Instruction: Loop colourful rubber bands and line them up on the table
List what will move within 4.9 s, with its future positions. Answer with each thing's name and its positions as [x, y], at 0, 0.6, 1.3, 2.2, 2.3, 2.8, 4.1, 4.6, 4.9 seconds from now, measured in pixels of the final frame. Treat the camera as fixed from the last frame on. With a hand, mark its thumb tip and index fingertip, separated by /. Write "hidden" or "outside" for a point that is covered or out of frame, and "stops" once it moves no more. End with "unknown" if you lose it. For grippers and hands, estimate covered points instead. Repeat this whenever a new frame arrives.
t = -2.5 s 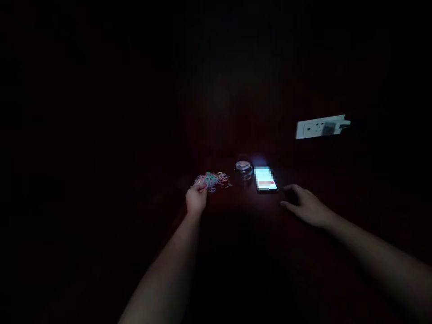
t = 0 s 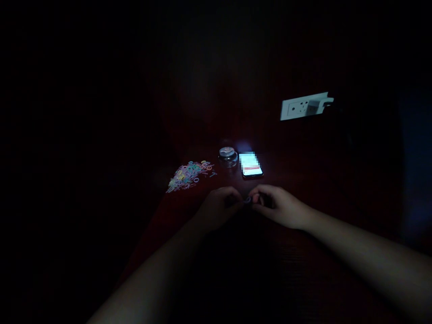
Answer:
light blue rubber band: [248, 200] [248, 205] [248, 202] [239, 194] [238, 195] [236, 193] [240, 194] stops
left hand: [243, 205]/[243, 203] [243, 207]/[245, 205] [245, 203]/[247, 203] [238, 194]/[234, 192] [235, 193]/[232, 191] [232, 193]/[237, 186] [213, 186]/[204, 182] [212, 186]/[206, 183] [211, 185]/[209, 180]
right hand: [254, 206]/[250, 203] [253, 204]/[250, 208] [249, 207]/[249, 204] [252, 198]/[243, 191] [250, 205]/[234, 192] [251, 213]/[236, 197] [254, 211]/[245, 181] [254, 216]/[243, 194] [253, 216]/[243, 196]

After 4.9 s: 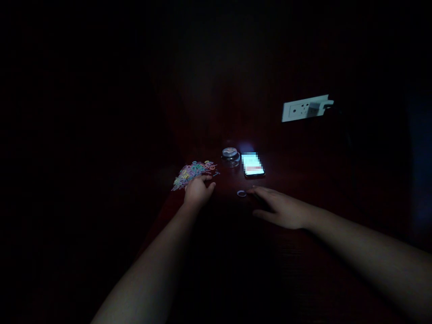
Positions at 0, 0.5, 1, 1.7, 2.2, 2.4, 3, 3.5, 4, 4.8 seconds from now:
purple rubber band: hidden [243, 194] [248, 199] [249, 198] [247, 196] [248, 197] [249, 199] [250, 200] [253, 201] [249, 200]
left hand: [214, 184]/[212, 180] [245, 195]/[239, 195] [251, 202]/[243, 200] [250, 202]/[247, 202] [249, 199]/[244, 199] [250, 199]/[245, 199] [248, 196]/[249, 210] [251, 200]/[251, 211] [254, 205]/[254, 211] [250, 203]/[247, 208]
right hand: [254, 213]/[245, 194] [252, 203]/[243, 190] [253, 203]/[251, 203] [255, 200]/[254, 202] [253, 201]/[249, 200] [253, 200]/[251, 202] [255, 200]/[254, 201] [257, 200]/[256, 201] [257, 203]/[259, 203] [252, 200]/[253, 203]

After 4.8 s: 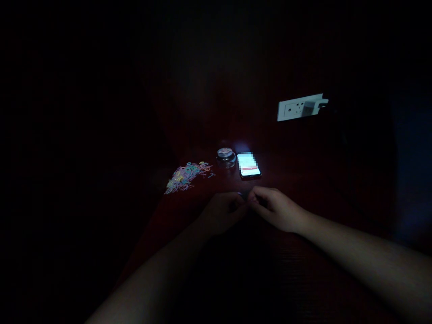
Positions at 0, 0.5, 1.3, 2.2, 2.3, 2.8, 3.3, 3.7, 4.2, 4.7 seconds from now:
purple rubber band: [247, 203] [247, 199] [247, 199] [248, 201] [248, 201] [247, 201] [247, 201] [252, 192] [255, 195] hidden
left hand: [248, 206]/[245, 212] [247, 204]/[247, 200] [244, 202]/[243, 203] [248, 205]/[245, 202] [248, 204]/[245, 203] [247, 204]/[242, 203] [247, 205]/[242, 204] [241, 202]/[241, 195] [248, 215]/[244, 195] [253, 220]/[243, 193]
right hand: [250, 204]/[251, 207] [252, 199]/[253, 203] [252, 197]/[253, 202] [250, 203]/[251, 205] [249, 203]/[251, 206] [252, 204]/[253, 206] [252, 206]/[251, 207] [255, 194]/[255, 196] [258, 197]/[256, 194] [251, 218]/[251, 189]

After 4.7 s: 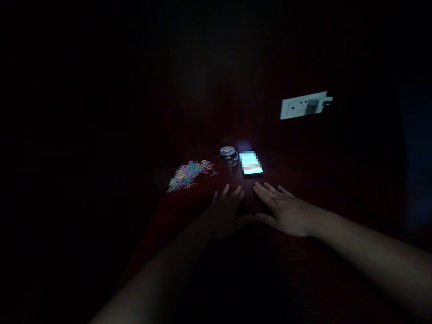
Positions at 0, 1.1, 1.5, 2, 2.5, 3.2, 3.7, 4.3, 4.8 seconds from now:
right hand: [254, 216]/[254, 187] [252, 217]/[254, 188] [253, 219]/[254, 187] [253, 222]/[253, 190] [253, 220]/[253, 189] [253, 208]/[254, 182] [252, 210]/[252, 185] [254, 208]/[252, 183] [253, 207]/[252, 183]

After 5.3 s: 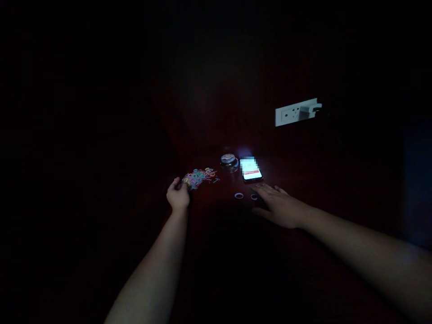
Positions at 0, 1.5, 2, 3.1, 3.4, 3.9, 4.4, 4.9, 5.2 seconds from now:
light blue rubber band: [239, 195] [239, 195] [239, 195] [240, 194] [245, 193] [249, 197] stops
yellow rubber band: hidden [180, 179] [182, 181] [215, 191] [215, 191] [220, 190] [249, 206] stops
right hand: [252, 210]/[252, 187] [253, 211]/[252, 188] [253, 211]/[252, 188] [252, 227]/[240, 198] [255, 212]/[245, 198] [257, 200]/[252, 201] [252, 208]/[252, 210] [253, 207]/[255, 210] [253, 207]/[257, 210]

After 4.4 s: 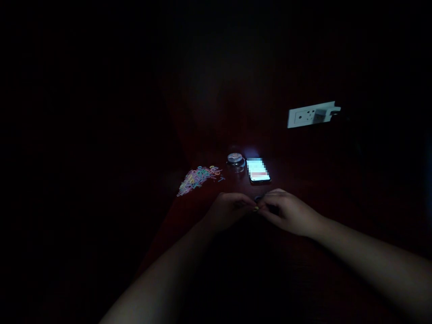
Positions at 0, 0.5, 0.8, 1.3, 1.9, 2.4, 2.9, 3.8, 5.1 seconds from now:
left hand: [256, 210]/[256, 207] [258, 214]/[259, 210] [257, 214]/[257, 212] [260, 215]/[252, 213] [262, 219]/[256, 213] [263, 222]/[259, 218] [261, 217]/[262, 214] [257, 212]/[256, 207] [258, 209]/[257, 203]
right hand: [260, 212]/[260, 214] [261, 210]/[263, 214] [261, 210]/[265, 214] [259, 215]/[266, 219] [261, 216]/[270, 221] [263, 215]/[265, 216] [263, 214]/[268, 216] [262, 212]/[263, 212] [261, 209]/[262, 207]

